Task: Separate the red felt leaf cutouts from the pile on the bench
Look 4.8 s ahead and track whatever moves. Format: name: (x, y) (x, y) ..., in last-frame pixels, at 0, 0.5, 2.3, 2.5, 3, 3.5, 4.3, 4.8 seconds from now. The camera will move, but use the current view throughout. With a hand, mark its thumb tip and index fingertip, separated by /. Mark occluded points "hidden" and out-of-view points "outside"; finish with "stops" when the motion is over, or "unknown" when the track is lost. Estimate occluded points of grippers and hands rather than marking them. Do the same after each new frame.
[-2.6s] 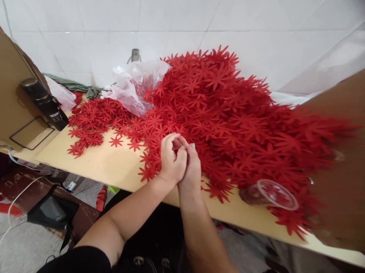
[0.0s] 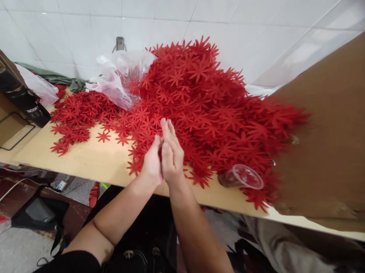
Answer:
stack of red felt leaf cutouts: (161, 149) hidden hidden hidden (174, 155) (178, 161) hidden hidden
left hand: (158, 138)/(173, 133) (180, 147)/(190, 133) (158, 139)/(172, 132) (167, 147)/(180, 140) (167, 148)/(184, 143) (179, 147)/(182, 131) (166, 143)/(173, 135) (171, 145)/(174, 131)
right hand: (164, 147)/(161, 126) (190, 142)/(183, 121) (169, 158)/(161, 137) (175, 141)/(171, 129) (179, 145)/(172, 128) (192, 157)/(181, 132) (169, 146)/(161, 129) (173, 149)/(172, 134)

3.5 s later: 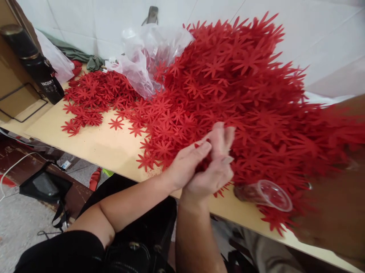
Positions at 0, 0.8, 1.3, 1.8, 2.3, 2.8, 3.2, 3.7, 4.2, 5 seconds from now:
stack of red felt leaf cutouts: (204, 162) hidden hidden (192, 158) (205, 158) (197, 156) (186, 153) (185, 158) (185, 160) (176, 147)
left hand: (208, 147)/(214, 128) (190, 139)/(201, 130) (198, 142)/(203, 127) (195, 142)/(208, 135) (199, 146)/(211, 137) (197, 146)/(205, 133) (183, 138)/(195, 127) (184, 136)/(200, 129) (185, 140)/(200, 130) (168, 132)/(181, 131)
right hand: (226, 160)/(220, 129) (197, 142)/(192, 122) (198, 147)/(199, 129) (204, 143)/(199, 126) (226, 145)/(219, 124) (209, 145)/(205, 125) (190, 156)/(194, 136) (193, 160)/(198, 136) unknown

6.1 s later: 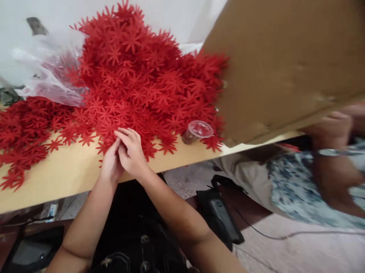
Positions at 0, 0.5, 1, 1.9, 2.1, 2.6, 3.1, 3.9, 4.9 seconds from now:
stack of red felt leaf cutouts: (81, 139) (129, 137) (133, 134) (127, 134) (128, 135) (128, 135) (127, 136) (131, 139) (135, 135)
left hand: (120, 139)/(127, 135) (126, 134)/(132, 127) (125, 129)/(140, 128) (116, 129)/(133, 125) (117, 129)/(133, 125) (118, 129)/(133, 125) (118, 130)/(132, 127) (119, 132)/(135, 127) (126, 131)/(137, 124)
right hand: (120, 145)/(111, 136) (192, 137)/(197, 140) (190, 138)/(196, 141) (151, 141)/(146, 136) (186, 125)/(187, 123) (192, 137)/(197, 134) (198, 136)/(200, 140) (131, 157)/(132, 160) (131, 139)/(137, 134)

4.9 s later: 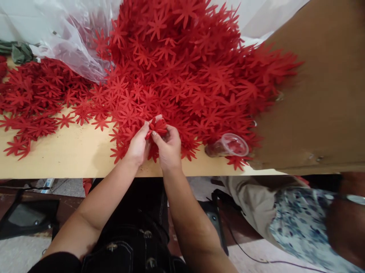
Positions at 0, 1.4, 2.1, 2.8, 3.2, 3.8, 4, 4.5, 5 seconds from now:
stack of red felt leaf cutouts: (157, 127) (163, 122) (154, 125) (148, 127) (154, 130) (150, 126) (150, 118) (146, 102) (140, 97)
left hand: (148, 121)/(163, 116) (165, 128)/(159, 123) (150, 122)/(148, 122) (149, 122)/(148, 123) (164, 129)/(159, 125) (157, 125)/(153, 123) (153, 115)/(150, 112) (144, 101)/(140, 101) (141, 98)/(134, 96)
right hand: (153, 131)/(159, 126) (168, 120)/(163, 129) (155, 132)/(154, 130) (173, 117)/(171, 122) (174, 114)/(170, 126) (163, 116)/(167, 117) (164, 107)/(168, 109) (157, 87)/(159, 94) (169, 74)/(172, 79)

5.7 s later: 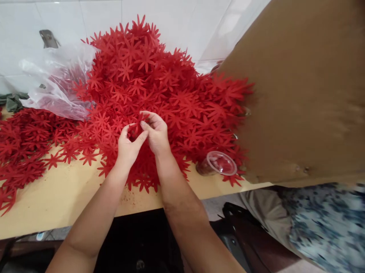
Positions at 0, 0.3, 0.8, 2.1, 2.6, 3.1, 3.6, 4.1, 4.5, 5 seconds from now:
stack of red felt leaf cutouts: (136, 129) (130, 129) (130, 128) (120, 127) (124, 130) (118, 126) (119, 129) (121, 132) (120, 129) (127, 131)
left hand: (143, 131)/(136, 127) (134, 128)/(132, 128) (134, 129)/(129, 126) (124, 128)/(116, 124) (132, 129)/(126, 123) (119, 126)/(116, 127) (120, 124)/(122, 123) (117, 123)/(123, 121) (120, 124)/(121, 121) (133, 130)/(127, 127)
right hand: (139, 121)/(141, 113) (132, 124)/(132, 121) (137, 119)/(136, 128) (142, 123)/(144, 122) (139, 123)/(143, 128) (137, 125)/(139, 128) (142, 124)/(138, 119) (126, 132)/(129, 127) (143, 118)/(145, 123) (134, 124)/(135, 131)

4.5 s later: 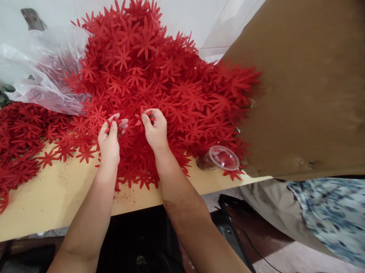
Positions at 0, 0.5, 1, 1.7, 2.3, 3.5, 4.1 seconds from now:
stack of red felt leaf cutouts: (117, 124) (125, 126) (130, 128) (126, 126) (126, 122) (125, 124) (112, 118)
left hand: (117, 119)/(119, 116) (132, 125)/(125, 122) (135, 128)/(131, 122) (132, 125)/(129, 121) (126, 122)/(122, 123) (130, 124)/(127, 124) (116, 120)/(109, 123)
right hand: (142, 112)/(144, 117) (133, 118)/(134, 126) (145, 111)/(145, 116) (147, 110)/(149, 124) (131, 120)/(132, 129) (137, 117)/(142, 119) (145, 113)/(150, 118)

